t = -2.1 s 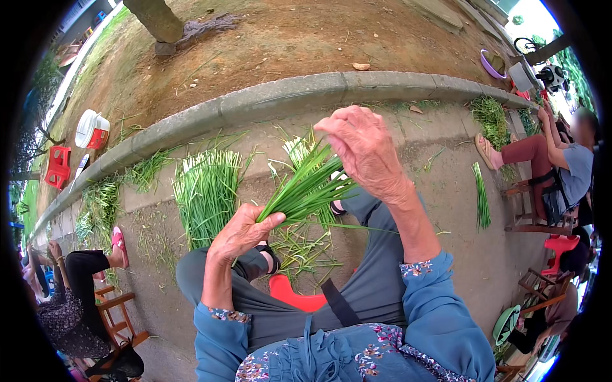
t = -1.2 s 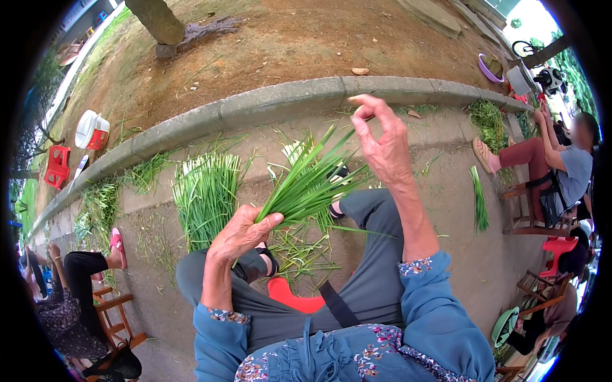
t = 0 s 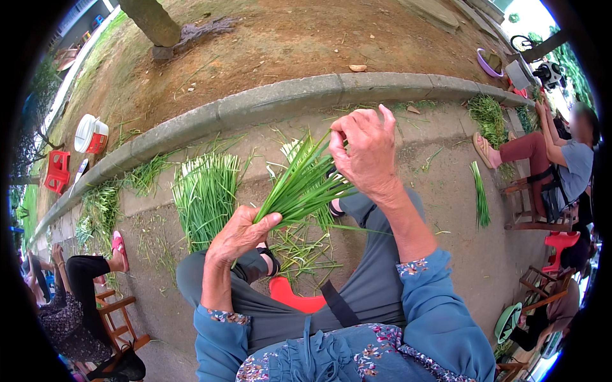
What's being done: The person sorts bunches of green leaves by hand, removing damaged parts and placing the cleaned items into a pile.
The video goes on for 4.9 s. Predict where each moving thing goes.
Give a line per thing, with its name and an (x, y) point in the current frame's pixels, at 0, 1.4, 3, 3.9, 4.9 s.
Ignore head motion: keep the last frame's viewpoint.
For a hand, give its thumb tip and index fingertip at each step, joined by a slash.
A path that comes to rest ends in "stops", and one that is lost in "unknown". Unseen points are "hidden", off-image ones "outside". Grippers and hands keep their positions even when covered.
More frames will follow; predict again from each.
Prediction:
bunch of green chive leaves: (290, 194) hidden (269, 181) (269, 179) (281, 185)
right hand: (337, 135)/(338, 129) (356, 117)/(356, 111) (327, 141)/(329, 138) (325, 141)/(330, 137) (328, 131)/(328, 124)

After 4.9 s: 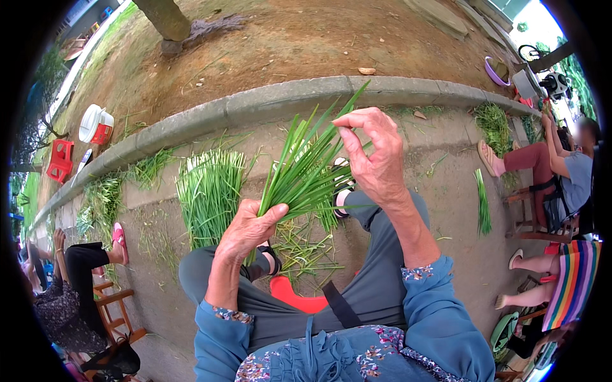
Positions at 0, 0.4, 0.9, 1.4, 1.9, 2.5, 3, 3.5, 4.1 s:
right hand: (341, 132)/(341, 124) (331, 144)/(329, 134) (336, 144)/(336, 137) (375, 121)/(379, 121) (365, 118)/(370, 121) (352, 125)/(355, 123) (335, 141)/(339, 135) (338, 146)/(337, 142) (338, 144)/(344, 146)

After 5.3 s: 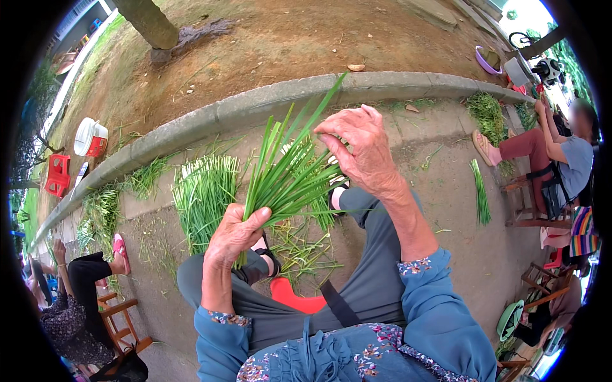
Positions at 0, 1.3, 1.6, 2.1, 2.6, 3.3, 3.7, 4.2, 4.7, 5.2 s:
bunch of green chive leaves: (275, 185) (263, 179) (261, 179) (260, 180) (259, 181) (250, 175) (248, 172) (255, 175) stops
left hand: (268, 209)/(271, 221) (256, 202)/(267, 217) (255, 202)/(266, 217) (253, 207)/(264, 221) (252, 208)/(262, 218) (247, 201)/(259, 214) (246, 198)/(259, 212) (252, 201)/(264, 214) stops
right hand: (323, 139)/(320, 131) (355, 119)/(353, 107) (344, 122)/(341, 114) (356, 112)/(350, 103) (352, 123)/(348, 115) (352, 119)/(356, 115) (329, 140)/(330, 132) (333, 138)/(336, 132) (352, 114)/(357, 124) (339, 131)/(334, 127)

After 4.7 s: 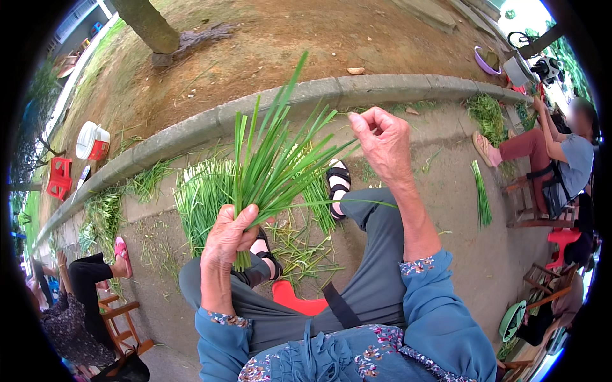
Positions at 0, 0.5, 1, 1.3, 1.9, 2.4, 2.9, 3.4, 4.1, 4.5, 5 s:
bunch of green chive leaves: (258, 180) (259, 180) (256, 179) (262, 178) (252, 176) (244, 176) (242, 174) (245, 175) (240, 174) (238, 174) (234, 172)
left hand: (254, 205)/(266, 219) (253, 205)/(265, 219) (252, 204)/(263, 218) (259, 202)/(269, 216) (246, 201)/(255, 211) (239, 200)/(255, 215) (238, 199)/(253, 214) (243, 200)/(256, 211) (234, 201)/(252, 215) (233, 199)/(252, 216) (228, 196)/(249, 211)
right hand: (352, 118)/(357, 127) (339, 134)/(334, 130) (336, 143)/(338, 139) (334, 137)/(338, 137) (382, 101)/(379, 113) (369, 116)/(362, 112) (361, 128)/(359, 124) (357, 120)/(358, 118) (360, 121)/(354, 109) (352, 134)/(351, 129) (360, 130)/(349, 130)

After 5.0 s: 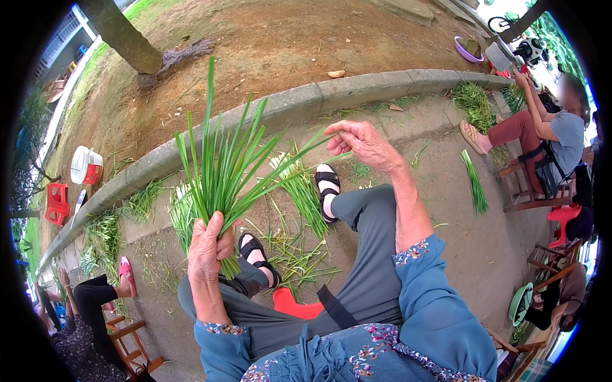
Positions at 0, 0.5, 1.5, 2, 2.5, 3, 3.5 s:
bunch of green chive leaves: (218, 187) (218, 188) (211, 187) (202, 185) stops
left hand: (215, 210)/(236, 223) (215, 211)/(236, 223) (205, 214)/(228, 225) (191, 208)/(220, 216) (191, 206)/(219, 214) unknown
right hand: (338, 133)/(327, 135) (339, 128)/(341, 135) (314, 140)/(303, 138) (332, 156)/(322, 155) (333, 146)/(336, 147) (345, 142)/(343, 144) (353, 129)/(344, 124)

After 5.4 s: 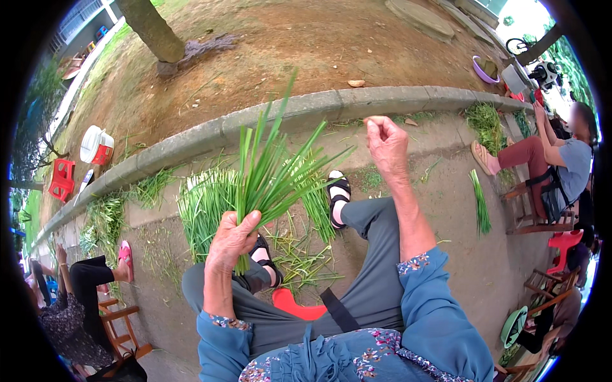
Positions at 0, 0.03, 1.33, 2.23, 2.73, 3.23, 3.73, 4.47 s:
bunch of green chive leaves: (262, 189) (265, 190) (292, 204) stops
left hand: (258, 210)/(267, 226) (260, 211)/(268, 227) (280, 227)/(272, 244) (277, 231)/(262, 248) (276, 228)/(261, 247) (276, 228)/(263, 246) (278, 229)/(275, 245) (278, 228)/(282, 241)
right hand: (371, 120)/(366, 131) (370, 120)/(366, 129) (371, 120)/(370, 118) (349, 138)/(342, 133) (351, 137)/(347, 132) (355, 128)/(354, 126) (345, 137)/(339, 130) (346, 137)/(341, 132)

